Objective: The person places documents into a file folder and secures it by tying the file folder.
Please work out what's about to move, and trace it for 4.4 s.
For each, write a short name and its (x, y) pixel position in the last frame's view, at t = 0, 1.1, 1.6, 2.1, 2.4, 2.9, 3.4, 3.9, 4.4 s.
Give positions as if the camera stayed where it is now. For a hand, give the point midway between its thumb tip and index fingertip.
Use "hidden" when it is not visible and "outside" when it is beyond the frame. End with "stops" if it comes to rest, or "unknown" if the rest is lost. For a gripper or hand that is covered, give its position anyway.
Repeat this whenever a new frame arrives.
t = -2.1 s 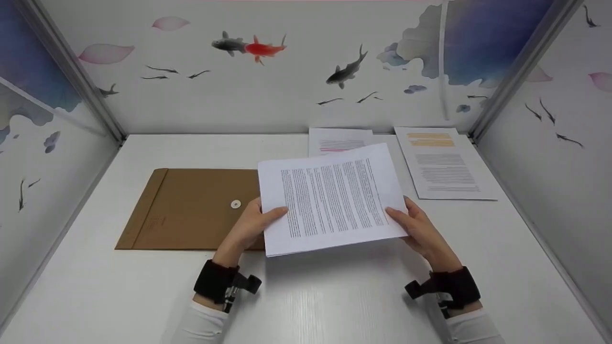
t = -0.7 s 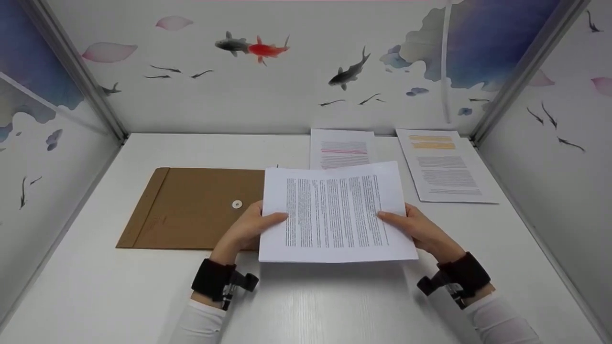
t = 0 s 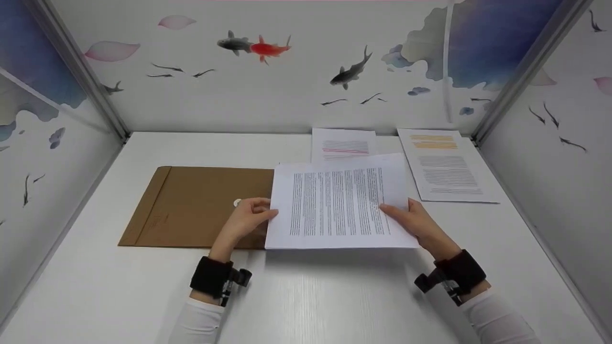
plain printed paper stack: (339, 203) (348, 197) (342, 199) (335, 199) (329, 205) (327, 208) (331, 206) stops
left hand: (281, 209) (277, 217) (275, 225) (270, 227) (268, 228) (267, 223) stops
right hand: (383, 203) (391, 198) (384, 197) (375, 201) (369, 206) (367, 209) stops

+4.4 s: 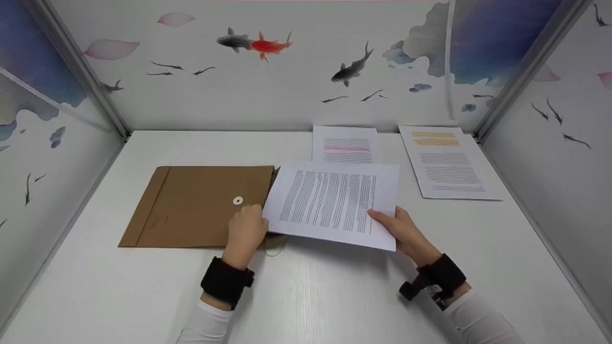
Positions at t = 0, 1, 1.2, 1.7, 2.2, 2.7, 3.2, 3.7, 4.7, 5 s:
plain printed paper stack: (332, 202) (319, 208) (318, 208) (312, 208) (302, 205) (294, 203) (288, 202) stops
right hand: (373, 209) (359, 215) (357, 217) (351, 216) (342, 210) (331, 204) (320, 202) (310, 201) (303, 201) (309, 202)

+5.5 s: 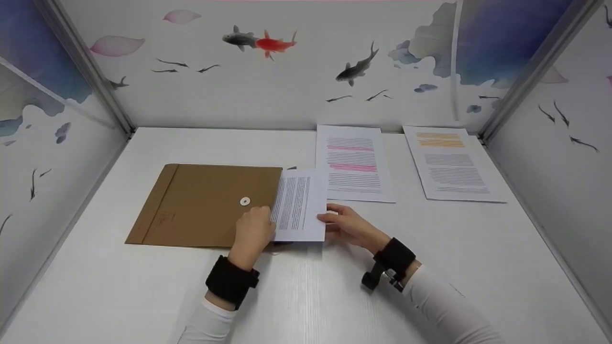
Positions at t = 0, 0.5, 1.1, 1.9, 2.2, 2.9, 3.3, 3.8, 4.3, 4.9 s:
plain printed paper stack: (290, 204) (289, 202) (287, 201) (289, 202) (289, 202) (287, 202) (285, 201) (282, 200) (280, 197) (277, 198)
right hand: (320, 213) (319, 213) (306, 212) (303, 212) (304, 211) (293, 214) (287, 213) (281, 215) (278, 215) (274, 213)

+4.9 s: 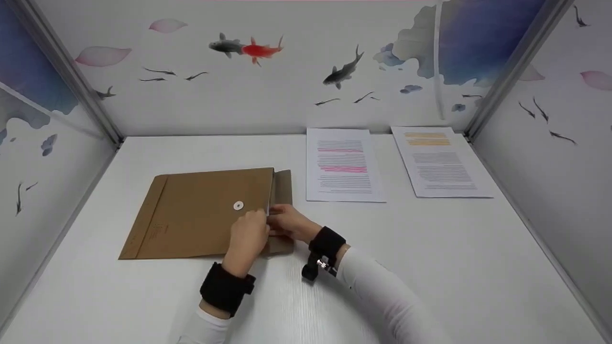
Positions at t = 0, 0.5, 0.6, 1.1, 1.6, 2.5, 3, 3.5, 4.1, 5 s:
left hand: (269, 225) (269, 225) (269, 225) (270, 224) (268, 225) (271, 230) (276, 233) (290, 216) (318, 220) (320, 218)
right hand: (266, 217) (265, 218) (264, 218) (264, 218) (265, 216) (283, 217) (297, 215) (334, 200) (372, 201) (377, 208)

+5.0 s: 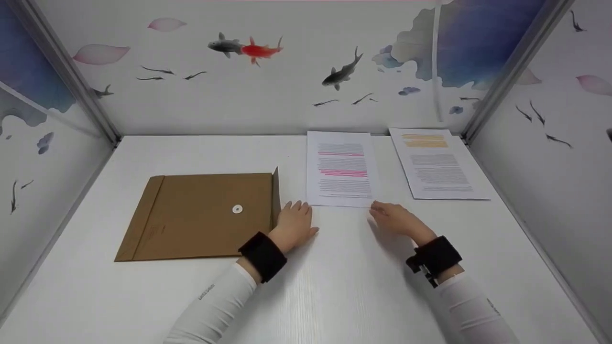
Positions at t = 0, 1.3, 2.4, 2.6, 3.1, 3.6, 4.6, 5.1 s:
pink-highlighted paper stack: (343, 168) (348, 190) (351, 205) stops
left hand: (318, 219) (325, 252) (327, 271) (327, 273) (323, 249) (323, 245) stops
right hand: (375, 210) (386, 240) (391, 257) (393, 257) (396, 230) (401, 216) (395, 210) (394, 212)

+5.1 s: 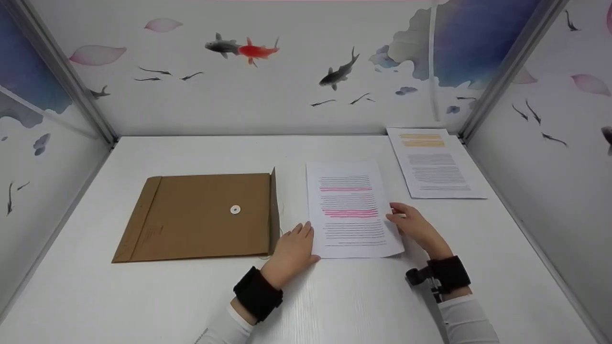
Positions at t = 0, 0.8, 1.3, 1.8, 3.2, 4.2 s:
pink-highlighted paper stack: (350, 207) (351, 204) (352, 196) (355, 188) (344, 189) (342, 201)
left hand: (319, 243) (318, 243) (319, 243) (323, 236) (307, 204) (288, 197)
right hand: (392, 211) (389, 208) (389, 203) (393, 200) (376, 204) (390, 195)

